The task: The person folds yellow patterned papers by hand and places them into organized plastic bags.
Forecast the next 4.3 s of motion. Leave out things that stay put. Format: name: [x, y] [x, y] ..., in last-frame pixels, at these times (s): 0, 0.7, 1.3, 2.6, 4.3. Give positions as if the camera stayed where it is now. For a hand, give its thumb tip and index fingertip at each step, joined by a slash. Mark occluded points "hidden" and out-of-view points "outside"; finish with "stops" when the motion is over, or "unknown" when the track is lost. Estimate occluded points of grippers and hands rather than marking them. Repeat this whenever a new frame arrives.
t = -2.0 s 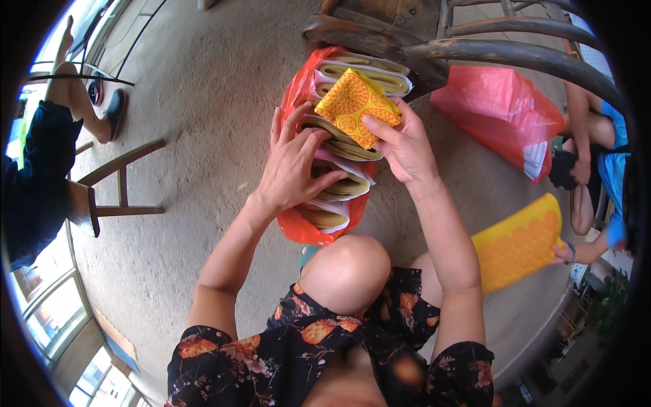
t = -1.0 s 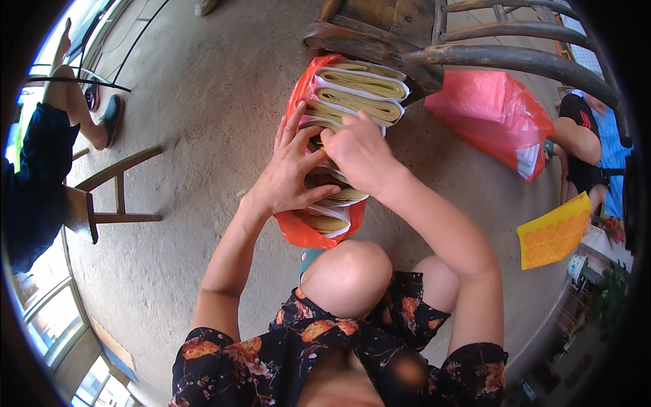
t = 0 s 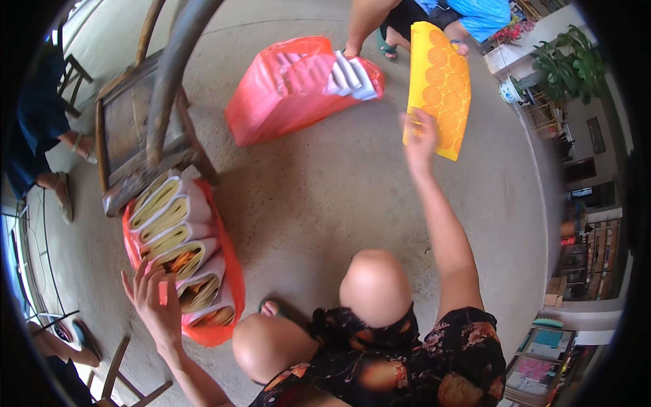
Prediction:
stack of yellow patterned sheets: [439, 92] [440, 107] [373, 172] [367, 179] [363, 183]
left hand: [167, 279]/[163, 276] [393, 116]/[378, 116] [356, 176]/[352, 184] [345, 180]/[349, 183] [377, 184]/[372, 180]
right hand: [403, 116]/[410, 111] [438, 143]/[432, 137] [361, 208]/[380, 183] [352, 201]/[357, 190] [384, 193]/[368, 192]

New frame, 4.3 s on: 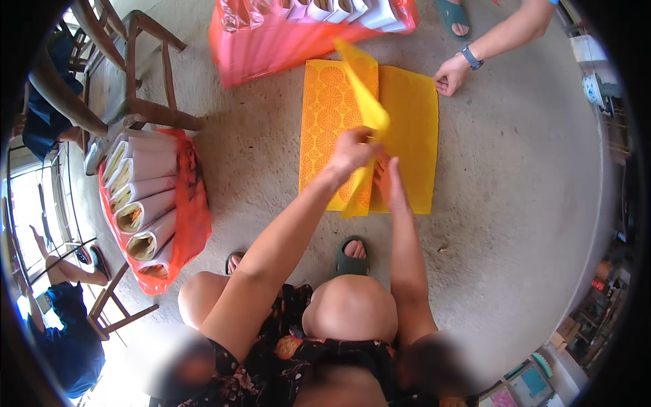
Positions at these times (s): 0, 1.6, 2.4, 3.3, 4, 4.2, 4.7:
stack of yellow patterned sheets: [368, 139] [298, 142] stops
yellow patterned paper: hidden [328, 145] [275, 179] [285, 175] [296, 170] [301, 171] [302, 173]
left hand: [383, 145]/[380, 137] [277, 169]/[309, 177] [227, 211]/[226, 198] [271, 195]/[269, 188] [284, 189]/[260, 176] [287, 192]/[265, 182] [278, 201]/[264, 188]
right hand: [393, 159]/[379, 151] [332, 178]/[286, 141] [368, 169]/[356, 156] [325, 171]/[335, 173] [339, 182]/[315, 165] [334, 192]/[305, 177] [331, 164]/[344, 155]

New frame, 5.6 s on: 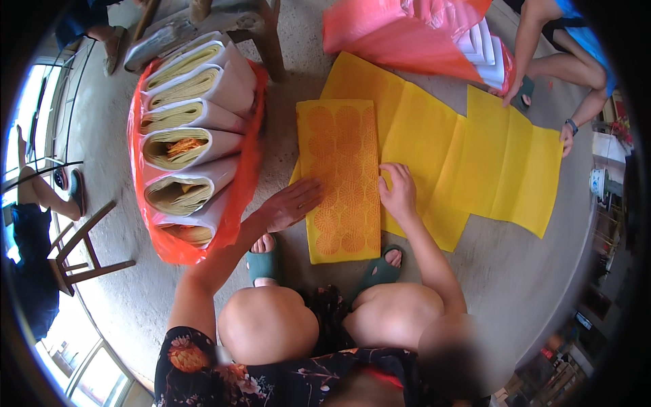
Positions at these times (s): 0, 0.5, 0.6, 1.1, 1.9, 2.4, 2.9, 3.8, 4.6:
yellow patterned paper: [340, 181] [337, 146] [335, 145] [328, 147] [335, 134] [355, 142] [334, 136] [189, 140] [170, 88]
left hand: [304, 213]/[322, 199] [301, 169]/[299, 180] [301, 167]/[297, 177] [330, 190]/[340, 169] [337, 169]/[339, 144] [339, 160]/[341, 143] [324, 129]/[298, 91] [205, 174]/[185, 128] [186, 137]/[154, 118]
right hand: [376, 180]/[376, 170] [384, 151]/[374, 166] [370, 155]/[372, 168] [363, 155]/[371, 155] [356, 134]/[359, 134] [365, 146]/[351, 138] [351, 127]/[339, 118] [209, 160]/[194, 92] [176, 83]/[185, 63]

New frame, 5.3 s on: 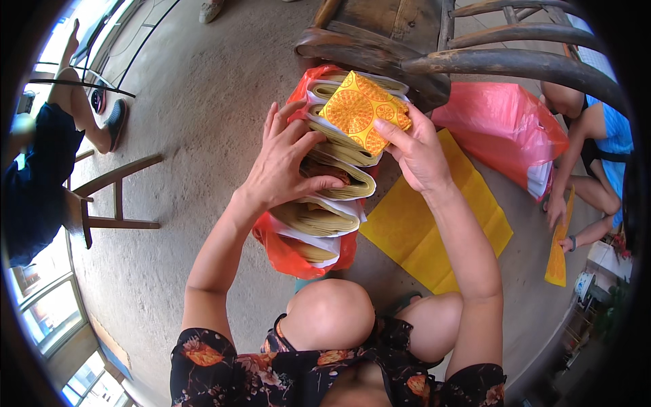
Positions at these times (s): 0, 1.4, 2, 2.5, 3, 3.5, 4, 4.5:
yellow patterned paper: [364, 112] hidden [358, 154] stops
yellow patterned paper: hidden hidden [449, 225] [449, 225] [446, 225] [444, 221] [445, 218] [437, 210]
left hand: [340, 182]/[324, 137] [324, 191]/[329, 157] [406, 234]/[408, 219] [376, 217]/[375, 198] [372, 213]/[368, 198] [371, 209]/[363, 201] [388, 226]/[373, 215] [413, 212]/[398, 198]
right hand: [379, 117]/[376, 101] [324, 147]/[328, 144] [422, 210]/[421, 209] [382, 225]/[387, 216] [382, 195]/[382, 201] [375, 193]/[375, 199] [389, 205]/[385, 211] [437, 246]/[433, 249]

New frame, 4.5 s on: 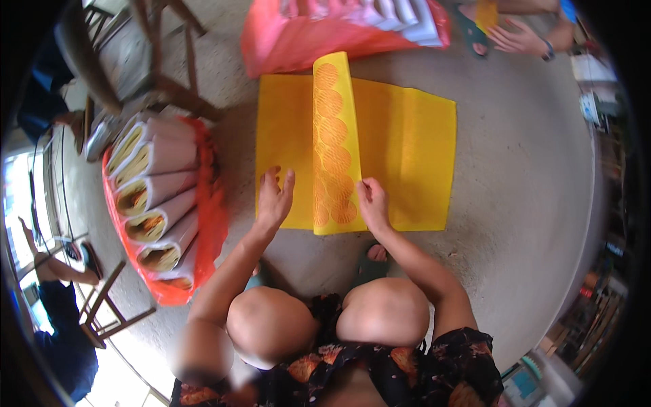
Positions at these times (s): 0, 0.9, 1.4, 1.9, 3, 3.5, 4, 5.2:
yellow patterned paper: [337, 146] [391, 161] [340, 155] [336, 165] [327, 126] [330, 123] [338, 122] [388, 92]
left hand: [293, 171]/[278, 168] [350, 158]/[346, 153] [308, 157]/[306, 153] [317, 178]/[315, 172] [318, 169]/[328, 147] [301, 131]/[291, 116] [331, 147]/[341, 120] [386, 91]/[372, 68]
right hand: [357, 182]/[358, 187] [383, 238]/[369, 237] [352, 176]/[354, 148] [374, 185]/[354, 171] [358, 140]/[366, 141] [361, 136]/[361, 132] [360, 126]/[360, 122] [399, 100]/[380, 90]

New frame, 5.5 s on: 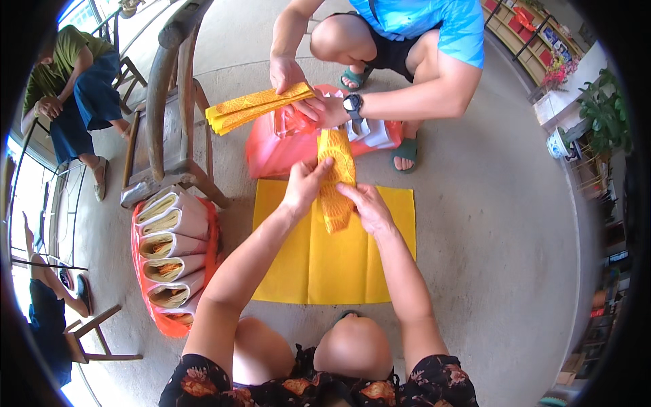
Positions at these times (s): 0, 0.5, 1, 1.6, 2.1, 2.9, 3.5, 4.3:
yellow patterned paper: [336, 179] [335, 171] [323, 158] [290, 161] [163, 201] [158, 196] [158, 197] [152, 224]
left hand: [331, 161]/[335, 159] [326, 162]/[337, 153] [317, 156]/[314, 154] [251, 147]/[247, 159] [146, 245]/[145, 240] [171, 255]/[155, 242] [169, 250]/[156, 236] [172, 258]/[166, 240]
right hand: [342, 184]/[334, 180] [339, 156]/[332, 148] [336, 157]/[327, 159] [299, 171]/[296, 161] [166, 200]/[163, 198] [160, 193]/[161, 191] [162, 193]/[162, 191] [163, 215]/[160, 212]

